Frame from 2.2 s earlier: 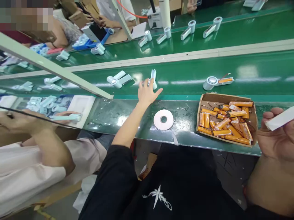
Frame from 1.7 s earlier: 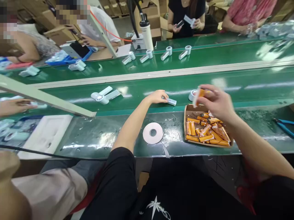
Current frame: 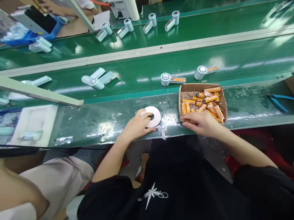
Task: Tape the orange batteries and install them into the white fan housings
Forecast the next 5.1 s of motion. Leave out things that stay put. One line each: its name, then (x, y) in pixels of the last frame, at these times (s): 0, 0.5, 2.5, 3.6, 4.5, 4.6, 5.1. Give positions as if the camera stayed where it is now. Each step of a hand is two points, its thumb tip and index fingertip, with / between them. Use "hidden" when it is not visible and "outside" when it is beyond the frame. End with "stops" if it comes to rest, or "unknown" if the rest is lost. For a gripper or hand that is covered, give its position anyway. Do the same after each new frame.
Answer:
white tape roll: (151, 117) (134, 107) (159, 121) (156, 119) (156, 119) (157, 120) (144, 97)
white fan housing: (100, 82) (100, 82) (100, 82) (150, 84) (150, 80) (155, 76) (155, 76)
orange battery: hidden hidden hidden (152, 73) (155, 76) (156, 67) (156, 67)
left hand: (152, 126)/(152, 122) (141, 120)/(138, 112) (156, 128)/(157, 119) (148, 83)/(148, 82) (150, 75)/(149, 71) (158, 117)/(158, 106) (149, 112)/(152, 104)
right hand: (186, 123)/(181, 121) (176, 157)/(179, 153) unknown

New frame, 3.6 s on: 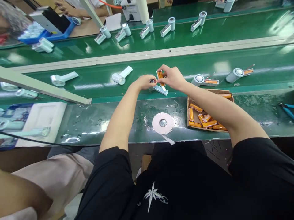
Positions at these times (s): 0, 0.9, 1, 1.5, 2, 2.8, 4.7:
white tape roll: (163, 123) (163, 123) (163, 124) (154, 101) (159, 111) (174, 117) (159, 122)
white fan housing: (158, 87) (158, 84) (165, 80) stops
white fan housing: (121, 76) (121, 76) (121, 76) (121, 76) (121, 76) (121, 76) (158, 89)
orange battery: (161, 77) (165, 81) (187, 70) stops
orange battery: hidden hidden hidden hidden hidden (211, 120) (205, 84)
left hand: (155, 86)/(155, 85) (158, 78)/(157, 75) (164, 120)/(165, 110) (157, 116)/(162, 108) (165, 123)/(168, 115) (168, 124)/(179, 120) (155, 91)/(155, 91)
right hand: (157, 81)/(157, 73) (166, 87)/(165, 79) (197, 104)/(192, 101) (176, 154)/(176, 156) (190, 116)/(188, 112) (195, 126)/(205, 114) (199, 92)/(205, 80)

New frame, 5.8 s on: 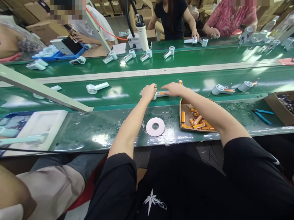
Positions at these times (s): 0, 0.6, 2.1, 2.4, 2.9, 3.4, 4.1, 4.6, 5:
white tape roll: (155, 126) (160, 113) (148, 117) (153, 122) (160, 124) (165, 124) (170, 118) (173, 127) (160, 128)
white fan housing: (158, 95) (183, 88) stops
orange battery: (163, 93) (166, 89) (173, 90) (189, 86) stops
orange battery: hidden hidden hidden hidden hidden (188, 114) (189, 113) (192, 113) (218, 107)
left hand: (156, 89)/(157, 87) (164, 124)/(159, 115) (149, 126)/(150, 119) (154, 130)/(154, 125) (163, 132)/(161, 127) (161, 133)/(168, 127) (166, 128)/(174, 121) (175, 140)/(177, 130) (158, 143)/(164, 133)
right hand: (164, 94)/(161, 89) (174, 133)/(172, 131) (171, 88)/(176, 85) (162, 138)/(167, 136) (187, 117)/(182, 118) (189, 113)/(185, 112) (184, 113)/(181, 109) (194, 114)/(194, 110) (220, 109)/(228, 99)

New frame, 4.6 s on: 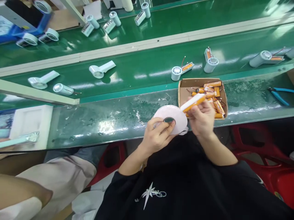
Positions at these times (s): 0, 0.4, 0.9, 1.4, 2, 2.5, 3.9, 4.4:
white tape roll: (170, 120) (157, 119) (157, 119) (157, 119) (157, 119) (157, 119) (148, 114) (161, 116)
white fan housing: (101, 70) (101, 70) (104, 69) (149, 72) (158, 73) (161, 71) (173, 64) (173, 64)
orange battery: (193, 103) (229, 90) (267, 113) (229, 84) (163, 66) hidden (182, 68) (182, 68)
left hand: (174, 133)/(175, 123) (157, 134)/(162, 124) (106, 62)/(97, 61) (147, 79)/(150, 76) (157, 69)/(158, 70) (160, 67)/(161, 69) (152, 124)/(150, 119) (160, 126)/(162, 121)
right hand: (196, 105)/(196, 98) (233, 93)/(246, 78) (263, 113)/(275, 119) (214, 91)/(231, 71) (164, 70)/(160, 63) (163, 79)/(162, 76) (175, 144)/(178, 141) (183, 115)/(183, 113)

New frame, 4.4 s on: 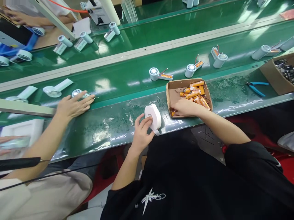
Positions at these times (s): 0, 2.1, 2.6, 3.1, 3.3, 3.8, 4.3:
white tape roll: (153, 117) (143, 112) stops
white fan housing: (57, 89) (60, 81) (73, 87) (149, 81) (151, 82) (153, 83) (156, 83)
orange battery: hidden hidden hidden (213, 95) (216, 97) (155, 76) (158, 74)
left hand: (153, 127)/(154, 122) (77, 65)/(82, 73) (73, 90)/(61, 85) (139, 85)/(143, 81) (144, 84)/(147, 85) (148, 81)/(149, 80) (149, 85)/(150, 81)

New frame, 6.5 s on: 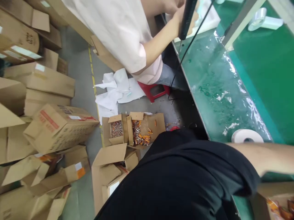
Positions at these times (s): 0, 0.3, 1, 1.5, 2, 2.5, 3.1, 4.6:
white tape roll: (247, 137) (242, 141) (273, 168) (293, 210) outside outside outside (256, 170)
white fan housing: (264, 21) (264, 21) (264, 21) (264, 21) (264, 21) (264, 21) (264, 21) outside

